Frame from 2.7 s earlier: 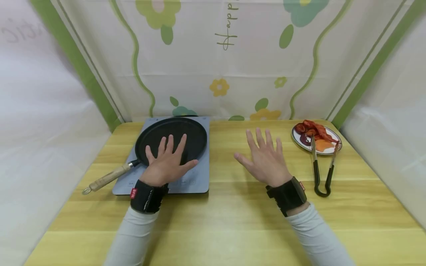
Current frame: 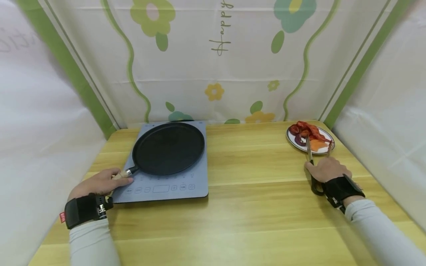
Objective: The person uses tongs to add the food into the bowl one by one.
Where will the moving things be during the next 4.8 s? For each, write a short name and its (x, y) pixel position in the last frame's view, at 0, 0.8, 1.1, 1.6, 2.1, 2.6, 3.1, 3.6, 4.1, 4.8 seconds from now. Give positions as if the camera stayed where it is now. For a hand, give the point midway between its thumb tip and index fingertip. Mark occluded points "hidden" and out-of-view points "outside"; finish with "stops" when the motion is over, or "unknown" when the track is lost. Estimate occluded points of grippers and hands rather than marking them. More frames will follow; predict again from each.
metal tongs with black handles: (319, 163) (330, 151) (331, 149) (325, 151) (318, 149) (315, 148) (311, 146) (312, 148) (314, 148) (316, 145)
right hand: (316, 171) (334, 156) (335, 155) (329, 155) (323, 159) (317, 159) (316, 156) (317, 156) (318, 156) (322, 154)

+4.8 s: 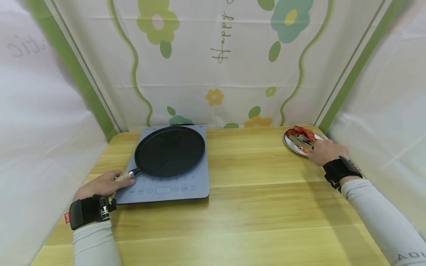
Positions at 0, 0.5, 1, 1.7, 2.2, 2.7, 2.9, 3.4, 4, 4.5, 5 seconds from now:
metal tongs with black handles: (311, 147) (310, 147) (306, 146) (297, 145) (289, 144) (280, 146) (277, 146) (271, 144) (263, 143) (256, 141) (246, 141)
curved dark red food piece: (296, 138) (294, 137) (289, 134) (280, 134) (270, 134) (261, 135) (258, 136) (251, 134) (242, 133) (234, 132) (223, 132)
right hand: (317, 156) (314, 155) (309, 154) (301, 152) (292, 152) (284, 152) (280, 151) (274, 150) (266, 149) (259, 149) (249, 147)

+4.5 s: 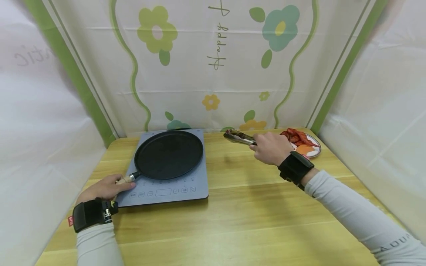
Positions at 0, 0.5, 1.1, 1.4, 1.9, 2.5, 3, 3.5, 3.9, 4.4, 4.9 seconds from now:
metal tongs with black handles: (252, 142) (242, 142) (234, 142) (229, 143) (222, 145) (214, 148) (210, 152) stops
curved dark red food piece: (231, 134) (221, 134) (211, 135) (207, 136) (199, 139) (193, 142) (189, 146) (188, 150) stops
right hand: (255, 149) (245, 148) (235, 149) (231, 149) (224, 152) (216, 154) (212, 158) stops

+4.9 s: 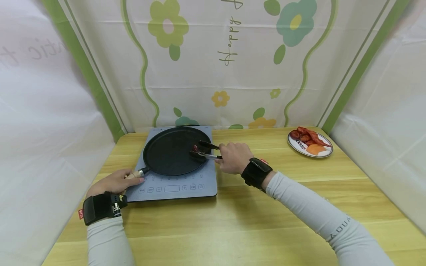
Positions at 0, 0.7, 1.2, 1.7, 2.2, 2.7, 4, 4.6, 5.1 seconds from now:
metal tongs with black handles: (219, 152) (225, 152) (230, 155) (239, 158) (248, 160) (256, 162) (276, 163) (286, 163) (294, 161)
right hand: (220, 159) (224, 158) (229, 160) (238, 162) (247, 164) (254, 166) (277, 167) (287, 168) (295, 168)

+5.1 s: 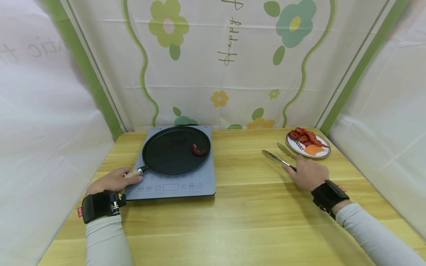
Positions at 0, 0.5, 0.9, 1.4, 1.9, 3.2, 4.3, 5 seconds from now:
metal tongs with black handles: (292, 161) (299, 159) (303, 158) (306, 156) (306, 152) (304, 146) (301, 143) (299, 142)
right hand: (293, 168) (301, 166) (304, 164) (306, 161) (307, 162) (306, 155) (305, 148) (303, 146)

